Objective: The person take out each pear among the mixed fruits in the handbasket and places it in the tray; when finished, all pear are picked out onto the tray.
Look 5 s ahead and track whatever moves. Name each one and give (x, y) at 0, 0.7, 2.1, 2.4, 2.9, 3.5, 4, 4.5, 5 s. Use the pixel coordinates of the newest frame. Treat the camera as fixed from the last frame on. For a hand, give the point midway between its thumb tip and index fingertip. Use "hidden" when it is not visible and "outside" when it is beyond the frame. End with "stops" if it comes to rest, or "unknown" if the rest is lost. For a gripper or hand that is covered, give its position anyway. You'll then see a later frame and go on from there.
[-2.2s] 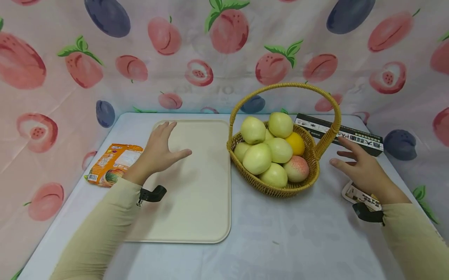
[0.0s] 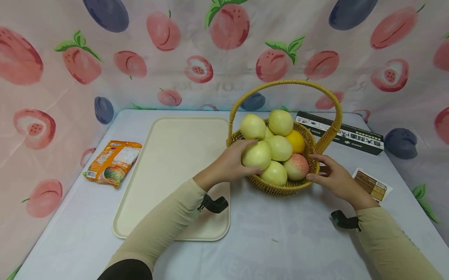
pale yellow-green pear: (257, 156) (259, 154) (248, 161) (245, 162) (224, 161) (196, 152) (182, 149) (170, 138) (165, 129)
left hand: (260, 155) (267, 150) (251, 157) (246, 160) (225, 159) (198, 150) (183, 146) (171, 134) (166, 124)

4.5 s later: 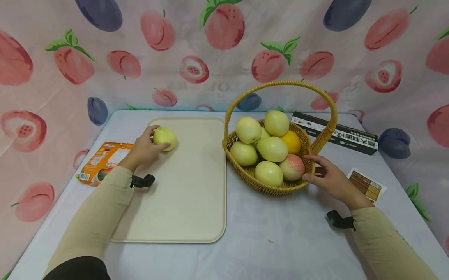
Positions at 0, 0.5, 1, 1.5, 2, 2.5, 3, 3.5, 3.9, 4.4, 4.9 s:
pale yellow-green pear: (165, 139) (160, 129) (157, 125) (155, 122) stops
left hand: (166, 135) (161, 125) (159, 119) (155, 117) (152, 116) (151, 114) (162, 117) (183, 129) (207, 145) (237, 158) (259, 155)

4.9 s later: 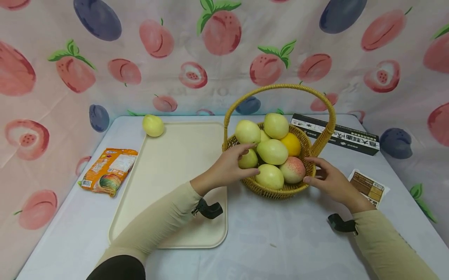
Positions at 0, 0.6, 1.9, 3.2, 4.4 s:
left hand: (259, 158) (266, 154) (274, 155) (280, 152) (285, 154)

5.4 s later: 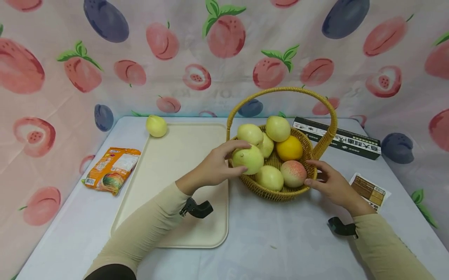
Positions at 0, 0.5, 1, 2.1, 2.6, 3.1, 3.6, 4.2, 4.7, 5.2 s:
pale yellow-green pear: (248, 159) (217, 159) (201, 152) (191, 136) (189, 132) (189, 128) (189, 127) stops
left hand: (251, 158) (218, 156) (203, 148) (193, 130) (191, 124) (190, 120) (189, 119) (187, 121) (187, 120) (186, 116)

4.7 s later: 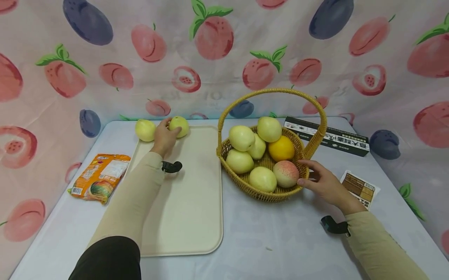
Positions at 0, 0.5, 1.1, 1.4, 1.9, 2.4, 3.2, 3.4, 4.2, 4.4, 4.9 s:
pale yellow-green pear: (241, 138) (241, 138) (241, 138) (241, 138) (241, 138) (241, 138) (243, 137) (244, 137) (248, 138) (248, 139) (251, 140)
left hand: (177, 122) (176, 119) (191, 130) (208, 142) (235, 153) (253, 148) (252, 133) (252, 131) (253, 129) (255, 132) (254, 135)

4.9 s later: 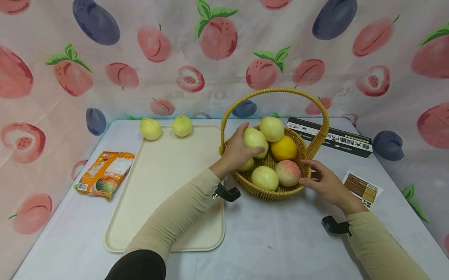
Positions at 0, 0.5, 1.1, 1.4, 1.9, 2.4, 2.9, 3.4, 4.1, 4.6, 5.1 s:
pale yellow-green pear: (254, 140) (257, 143) (257, 142) (257, 144) (252, 147) (240, 157) (240, 164) (238, 164) (233, 167) (215, 161) (187, 153)
left hand: (257, 134) (261, 139) (261, 138) (262, 140) (255, 144) (245, 151) (246, 160) (241, 161) (234, 165) (216, 159) (189, 150)

